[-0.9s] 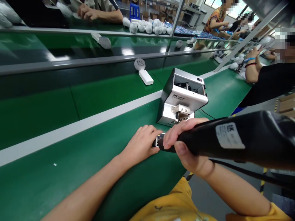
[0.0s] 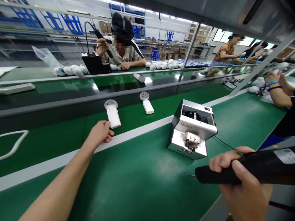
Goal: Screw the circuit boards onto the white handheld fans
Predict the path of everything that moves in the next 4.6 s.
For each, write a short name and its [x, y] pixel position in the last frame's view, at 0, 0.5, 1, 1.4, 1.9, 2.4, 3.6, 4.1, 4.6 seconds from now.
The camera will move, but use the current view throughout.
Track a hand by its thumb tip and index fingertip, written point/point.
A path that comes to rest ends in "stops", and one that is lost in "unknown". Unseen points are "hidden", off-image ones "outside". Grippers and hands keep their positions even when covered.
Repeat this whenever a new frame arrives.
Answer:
black electric screwdriver: [249, 169] [235, 177] [263, 169] outside outside [273, 161] [286, 146] [276, 178] [274, 183]
white handheld fan: [147, 103] [138, 103] [139, 155] [162, 177] [183, 170] stops
left hand: [112, 124]/[110, 123] [143, 114]/[148, 113] [125, 163]/[126, 148] [142, 181]/[155, 169] [168, 175]/[177, 166] [169, 176]/[178, 165] [169, 177]/[178, 165] [169, 177]/[179, 166] [168, 178]/[177, 162]
right hand: [231, 160]/[239, 152] [224, 168]/[231, 157] unknown

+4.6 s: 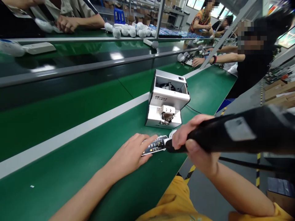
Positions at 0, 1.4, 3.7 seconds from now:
black electric screwdriver: [235, 132] [191, 106] [220, 148]
white handheld fan: [161, 143] [163, 142] [153, 143]
left hand: [148, 153]/[156, 137] [152, 152]/[149, 137] [136, 144]/[137, 140]
right hand: [194, 132]/[201, 118] [154, 121]/[165, 109] [206, 150]/[211, 128]

